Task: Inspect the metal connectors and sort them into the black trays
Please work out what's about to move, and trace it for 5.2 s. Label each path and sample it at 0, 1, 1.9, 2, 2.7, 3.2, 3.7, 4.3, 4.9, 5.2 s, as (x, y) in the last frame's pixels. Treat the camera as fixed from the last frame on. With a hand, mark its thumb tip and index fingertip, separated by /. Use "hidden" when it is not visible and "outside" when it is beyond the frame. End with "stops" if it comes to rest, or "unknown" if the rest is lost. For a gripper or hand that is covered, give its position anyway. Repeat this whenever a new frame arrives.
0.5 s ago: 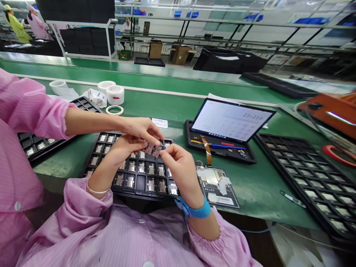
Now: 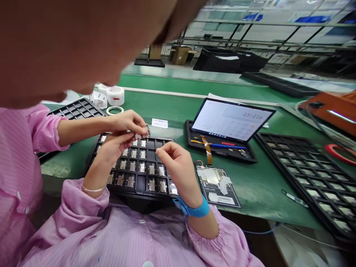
brown-backed metal connector: (142, 168) (142, 168) (135, 165) (134, 165) (151, 167) (151, 166) (152, 165) (150, 166) (146, 166) (145, 167)
small metal connector: (141, 136) hidden hidden hidden hidden hidden (99, 149) stops
left hand: (148, 136)/(143, 132) (108, 168)/(109, 166) (131, 166)/(133, 167) (133, 165)/(134, 167) (141, 188)/(148, 175) (143, 186)/(150, 173) (144, 184)/(150, 171) (144, 186)/(148, 171) (98, 158)/(104, 153) (84, 151)/(92, 149)
right hand: (157, 149)/(162, 157) (156, 176)/(151, 172) (143, 171)/(142, 163) (144, 171)/(141, 163) (151, 171)/(154, 182) (152, 171)/(153, 182) (153, 169)/(154, 181) (153, 170)/(154, 182) (151, 170)/(152, 181) (149, 170)/(151, 182)

